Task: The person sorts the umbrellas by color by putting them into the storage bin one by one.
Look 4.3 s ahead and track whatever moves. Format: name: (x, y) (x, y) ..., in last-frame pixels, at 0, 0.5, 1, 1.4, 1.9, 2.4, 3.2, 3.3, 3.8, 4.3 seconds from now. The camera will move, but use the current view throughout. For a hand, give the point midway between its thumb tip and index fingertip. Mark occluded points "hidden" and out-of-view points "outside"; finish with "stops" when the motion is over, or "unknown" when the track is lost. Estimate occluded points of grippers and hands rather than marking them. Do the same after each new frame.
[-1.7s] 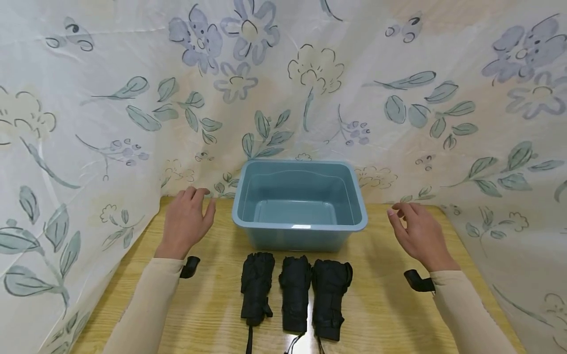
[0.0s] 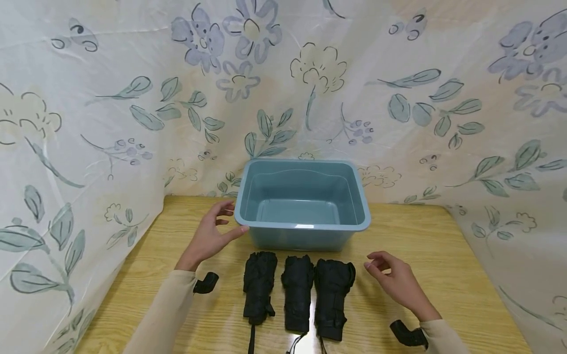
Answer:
black folded umbrella: (332, 298) (332, 298) (332, 298) (331, 298) (335, 290) (337, 289) (347, 286) (347, 285) (343, 271) (337, 220)
right hand: (368, 261) (353, 280) (345, 292) (338, 297) (338, 288) (339, 289) (347, 287) (346, 288) (343, 282) (340, 234)

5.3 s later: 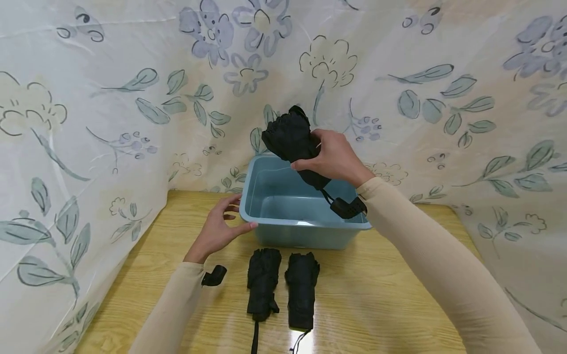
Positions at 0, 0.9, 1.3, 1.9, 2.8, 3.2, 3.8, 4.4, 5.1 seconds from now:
black folded umbrella: (299, 147) (284, 184) (282, 192) (274, 204) stops
right hand: (302, 152) (285, 187) (282, 193) (272, 203) (272, 202) (277, 195) (271, 184) (289, 194) (315, 229)

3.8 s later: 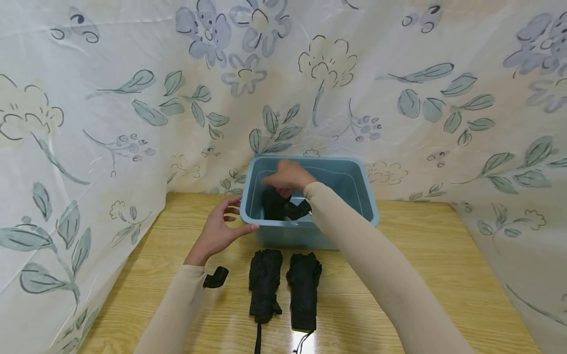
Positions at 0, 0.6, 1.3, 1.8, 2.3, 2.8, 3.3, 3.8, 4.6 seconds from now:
black folded umbrella: (303, 291) (303, 291) (303, 291) (303, 291) (303, 291) (305, 290) (305, 291) (311, 286) (331, 199)
right hand: (271, 186) (290, 195) (316, 231) (321, 262) (317, 284) (304, 284) (304, 282) (309, 277) (330, 195)

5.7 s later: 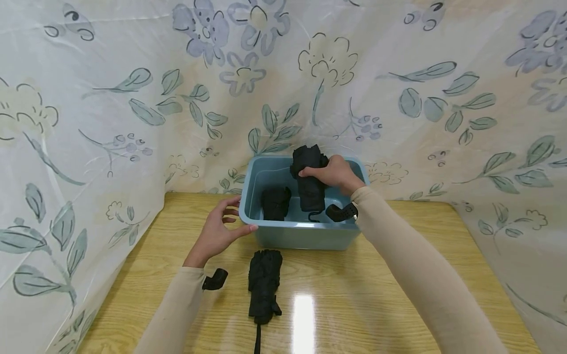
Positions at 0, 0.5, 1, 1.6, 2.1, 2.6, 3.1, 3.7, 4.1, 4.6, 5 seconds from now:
black folded umbrella: (310, 178) (308, 190) (307, 198) (303, 202) stops
right hand: (313, 171) (310, 185) (309, 192) (302, 199) (302, 203) (301, 202) (304, 197) (303, 187) (299, 192) (303, 202) (303, 230)

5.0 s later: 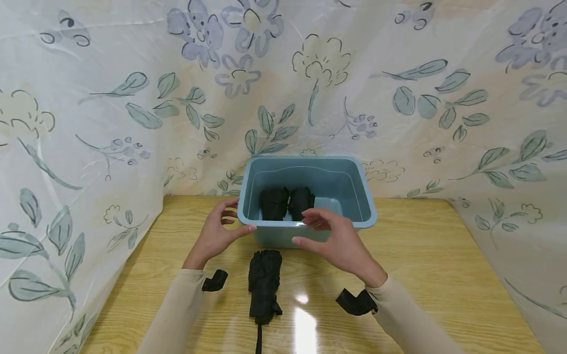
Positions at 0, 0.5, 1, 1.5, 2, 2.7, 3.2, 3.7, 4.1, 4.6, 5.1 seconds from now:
black folded umbrella: (264, 286) (264, 286) (264, 286) (264, 286) (263, 285) (263, 285) (264, 284) (268, 283) (268, 284) (269, 280) (278, 273)
right hand: (300, 229) (291, 257) (283, 269) (271, 275) (266, 277) (266, 280) (265, 279) (270, 282) (271, 286) (272, 284) (282, 279)

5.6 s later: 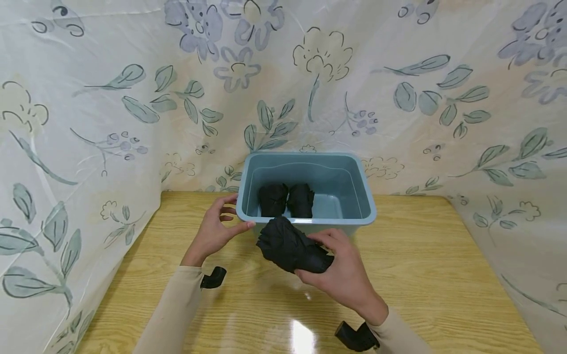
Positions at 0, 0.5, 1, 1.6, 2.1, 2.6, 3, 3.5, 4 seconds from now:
black folded umbrella: (298, 250) (318, 188) (331, 153) (330, 174) (332, 184) (330, 190) (329, 195) (328, 200) (328, 202)
right hand: (302, 256) (323, 190) (333, 158) (335, 180) (336, 187) (332, 190) (332, 194) (329, 202) (329, 203)

